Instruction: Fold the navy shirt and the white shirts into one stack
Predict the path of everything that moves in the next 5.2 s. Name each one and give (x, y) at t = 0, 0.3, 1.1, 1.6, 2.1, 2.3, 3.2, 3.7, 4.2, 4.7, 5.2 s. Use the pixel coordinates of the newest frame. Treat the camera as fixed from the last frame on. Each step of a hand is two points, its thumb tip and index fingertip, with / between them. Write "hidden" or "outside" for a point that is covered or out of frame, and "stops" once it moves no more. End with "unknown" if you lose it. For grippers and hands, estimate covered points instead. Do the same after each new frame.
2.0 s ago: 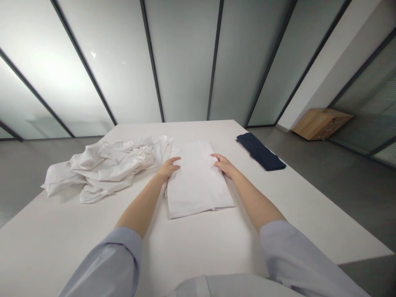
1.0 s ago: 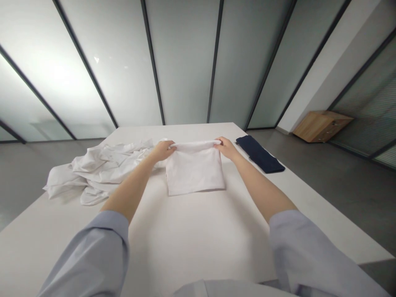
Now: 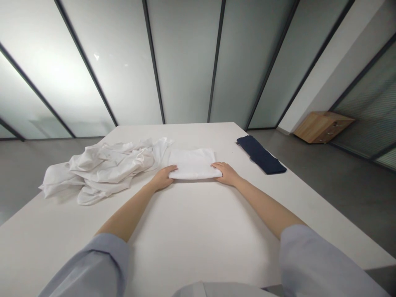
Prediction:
folded white shirt: (194, 164) (193, 162) (194, 165) (193, 164) (191, 167) (191, 166) (194, 167) (197, 172) (233, 162) (251, 157) (256, 153)
left hand: (170, 179)/(177, 169) (172, 175)/(176, 165) (172, 174)/(177, 169) (171, 165)/(173, 167) (166, 166)/(163, 158) (173, 166)/(171, 155) (166, 167)/(165, 158) stops
right hand: (214, 177)/(209, 168) (212, 174)/(208, 166) (216, 173)/(211, 168) (215, 164)/(214, 166) (214, 165)/(216, 156) (210, 167)/(210, 157) (201, 165)/(206, 163) (201, 173)/(204, 171) (235, 163)/(240, 162) (252, 148)/(258, 151) unknown

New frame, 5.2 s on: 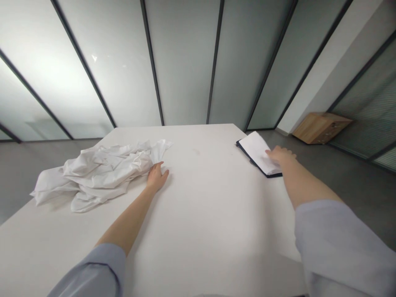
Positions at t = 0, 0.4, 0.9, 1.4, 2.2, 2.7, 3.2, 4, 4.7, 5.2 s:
folded white shirt: (256, 156) (260, 153) (265, 157) stops
white long-sleeved shirt: (118, 166) (118, 166) (118, 166) (118, 166) (118, 166) (118, 166) (118, 166) (162, 169) (200, 171) (198, 169)
left hand: (166, 171)/(163, 163) (167, 172)/(165, 163) (170, 176)/(173, 171) (170, 177)/(173, 172) (170, 177)/(172, 172) (170, 176)/(172, 172) (160, 166)/(158, 156) unknown

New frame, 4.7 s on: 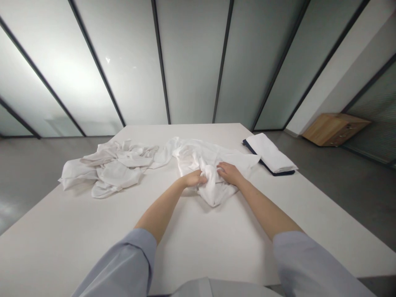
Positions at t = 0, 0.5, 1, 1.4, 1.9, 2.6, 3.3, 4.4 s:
white long-sleeved shirt: (207, 167) (206, 165) (206, 175) (207, 180) (202, 182) (197, 185) (205, 185) (202, 192)
left hand: (204, 182)/(207, 183) (184, 161)/(180, 160) (188, 166)/(177, 153) (199, 172)/(189, 168) (195, 171)/(192, 153) (141, 151)/(136, 146) (181, 164)/(178, 161) (190, 185)/(190, 172)
right hand: (219, 170)/(216, 166) (222, 167)/(225, 166) (198, 181)/(193, 176) (219, 167)/(217, 161) (216, 164)/(215, 167) (207, 162)/(203, 159) (254, 146)/(251, 145) (220, 159)/(220, 152)

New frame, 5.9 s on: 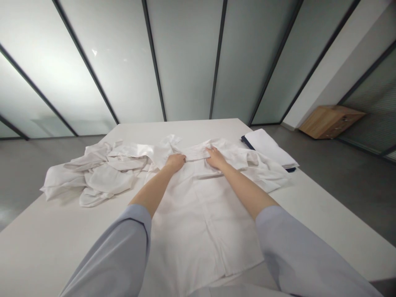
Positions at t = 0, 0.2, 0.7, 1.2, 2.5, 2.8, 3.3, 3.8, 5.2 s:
white long-sleeved shirt: (199, 205) (199, 203) (198, 202) (196, 202) (197, 195) (197, 193) (199, 190) (199, 197) (203, 196)
left hand: (183, 159)/(185, 161) (183, 155)/(184, 158) (188, 160)/(185, 152) (164, 159)/(162, 157) (175, 163)/(173, 162) (181, 165)/(174, 164) (182, 166)/(174, 159) (184, 172)/(176, 163) (179, 170)/(177, 164)
right hand: (207, 158)/(205, 149) (208, 149)/(206, 153) (202, 154)/(200, 148) (203, 166)/(207, 159) (209, 154)/(211, 155) (207, 153)/(210, 153) (213, 167)/(216, 158) (215, 166)/(219, 159) (251, 123)/(244, 126)

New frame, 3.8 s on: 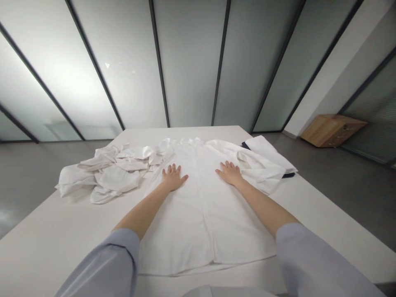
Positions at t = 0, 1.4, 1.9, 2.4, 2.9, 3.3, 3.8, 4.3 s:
left hand: (186, 175)/(179, 166) (182, 173)/(180, 167) (184, 175)/(187, 166) (182, 157)/(186, 156) (167, 178)/(169, 176) (167, 186)/(172, 181) (174, 172)/(175, 167) (180, 178)/(177, 168)
right hand: (216, 170)/(220, 164) (249, 130)/(243, 133) (213, 174)/(210, 169) (213, 173)/(211, 170) (215, 170)/(213, 164) (213, 163)/(216, 161) (223, 158)/(226, 157) (229, 158)/(229, 155)

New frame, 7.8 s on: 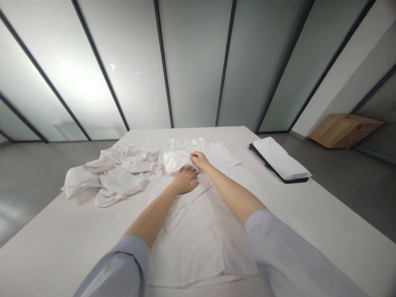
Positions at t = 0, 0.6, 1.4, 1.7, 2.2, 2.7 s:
white long-sleeved shirt: (201, 207) (209, 205) stops
left hand: (198, 183)/(198, 175) (185, 176)/(186, 166) (186, 174)/(185, 169) (184, 176)/(186, 176) (186, 180)/(185, 181) (175, 159)/(175, 157)
right hand: (191, 158)/(189, 157) (227, 162)/(227, 156) (252, 161)/(243, 167) (228, 175)/(228, 172) (221, 165)/(222, 170) (225, 173)/(231, 177)

